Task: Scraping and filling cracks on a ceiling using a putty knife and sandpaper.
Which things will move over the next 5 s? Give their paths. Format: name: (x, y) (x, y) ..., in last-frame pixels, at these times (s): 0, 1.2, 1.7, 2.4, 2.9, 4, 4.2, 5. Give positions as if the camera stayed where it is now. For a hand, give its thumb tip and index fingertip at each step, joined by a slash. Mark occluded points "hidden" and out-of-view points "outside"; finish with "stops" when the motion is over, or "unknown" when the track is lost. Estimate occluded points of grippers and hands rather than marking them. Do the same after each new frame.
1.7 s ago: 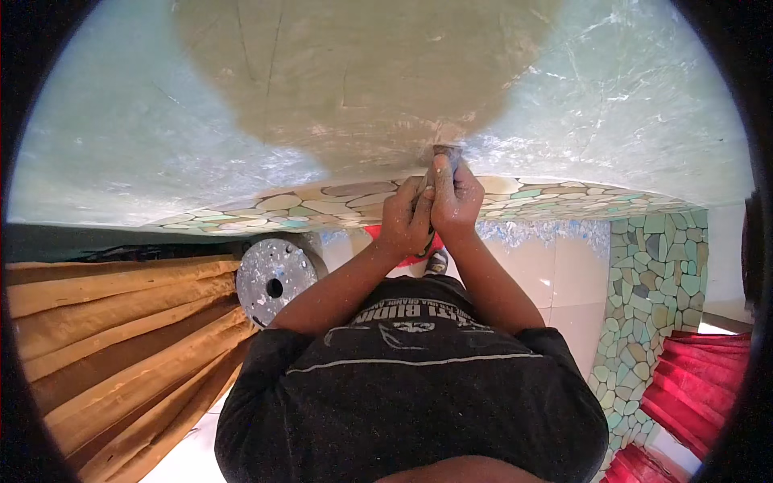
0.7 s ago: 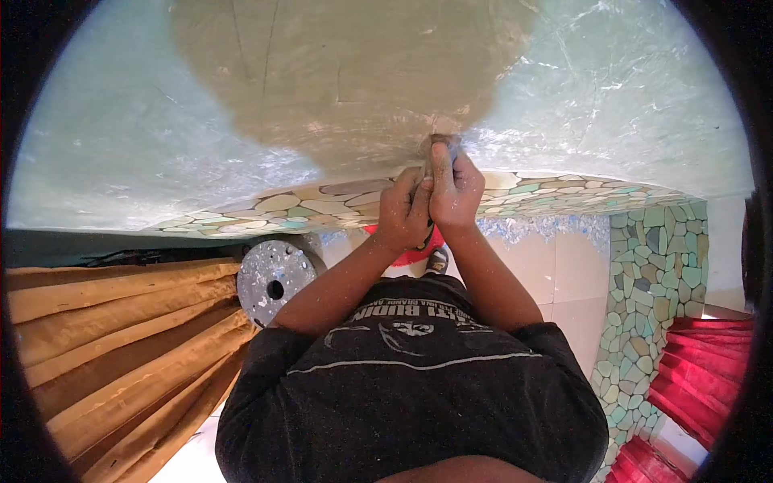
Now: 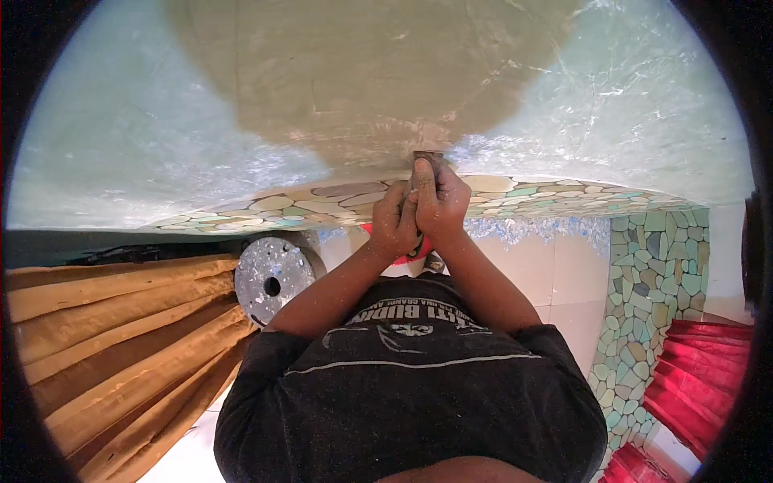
right hand: (423, 164)/(417, 162) (425, 166)/(422, 163) (420, 171)/(415, 167) (427, 174)/(420, 175) (419, 175)/(413, 179) (420, 155)/(415, 157) stops

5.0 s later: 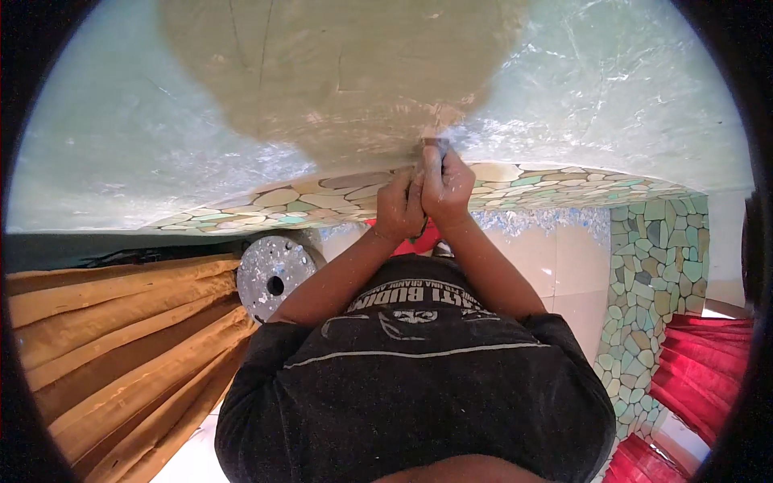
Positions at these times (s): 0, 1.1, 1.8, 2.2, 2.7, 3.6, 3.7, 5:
right hand: (427, 152)/(424, 149) (436, 160)/(431, 159) (436, 157)/(434, 150) (438, 157)/(435, 155) (434, 155)/(430, 154) (443, 147)/(435, 151) stops

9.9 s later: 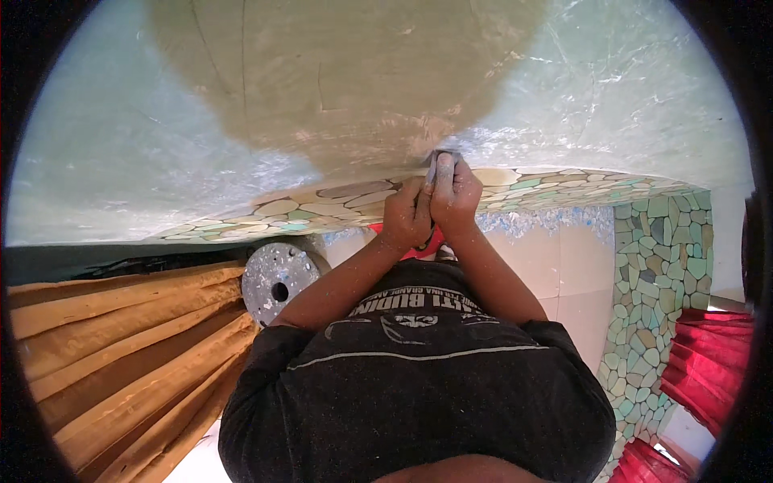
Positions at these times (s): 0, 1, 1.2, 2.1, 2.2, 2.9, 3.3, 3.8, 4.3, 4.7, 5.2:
right hand: (444, 156)/(435, 161) (435, 160)/(430, 166) (434, 156)/(427, 163) (452, 153)/(441, 165) (451, 155)/(441, 168) (452, 159)/(442, 165) (444, 167)/(432, 174) stops

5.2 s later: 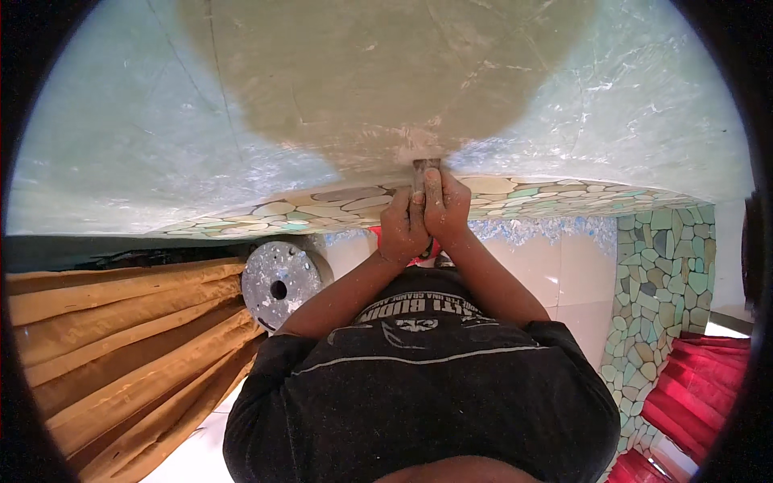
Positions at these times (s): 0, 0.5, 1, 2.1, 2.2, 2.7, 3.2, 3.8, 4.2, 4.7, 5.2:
metal putty knife: (420, 186) (420, 186) (415, 186) (412, 190) (410, 186) (408, 189) (406, 183) (409, 186) (409, 180) stops
left hand: (420, 194)/(420, 199) (420, 192)/(419, 196) (416, 192)/(416, 197) (410, 197)/(411, 200) (409, 196)/(410, 200) (408, 194)/(408, 197) (404, 191)/(405, 195) (405, 193)/(407, 196) (406, 190)/(407, 192) (404, 191)/(406, 195) (402, 189)/(403, 198)
right hand: (431, 172)/(426, 182) (430, 171)/(425, 180) (425, 174)/(421, 177) (421, 174)/(416, 180) (422, 173)/(416, 178) (418, 173)/(410, 176) (419, 166)/(410, 168) (414, 167)/(411, 177) (421, 157)/(411, 166) stops

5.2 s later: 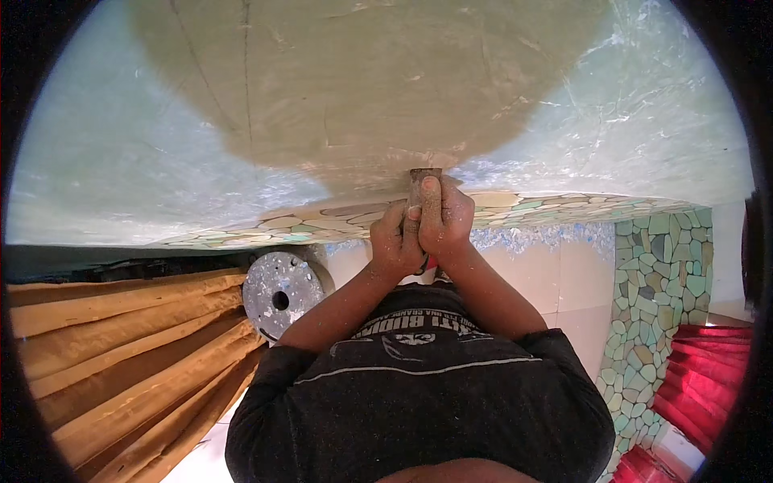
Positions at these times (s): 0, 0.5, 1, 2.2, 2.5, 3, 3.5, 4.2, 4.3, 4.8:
metal putty knife: (417, 199) (439, 201) (444, 201) (430, 200) (422, 194) (424, 201) (464, 199) (470, 198) (470, 192) (468, 190)
left hand: (416, 209)/(416, 216) (436, 209)/(436, 211) (439, 208)/(438, 210) (426, 207)/(428, 207) (424, 206)/(423, 207) (421, 210)/(423, 211) (464, 209)/(459, 212) (469, 205)/(467, 206) stops
right hand: (432, 180)/(420, 183) (451, 185)/(439, 187) (457, 183)/(448, 197) (445, 181)/(436, 191) (435, 178)/(428, 182) (437, 182)/(427, 193) (478, 188)/(464, 184) (481, 184)/(474, 186) (484, 177)/(477, 178) (479, 179)/(476, 185)

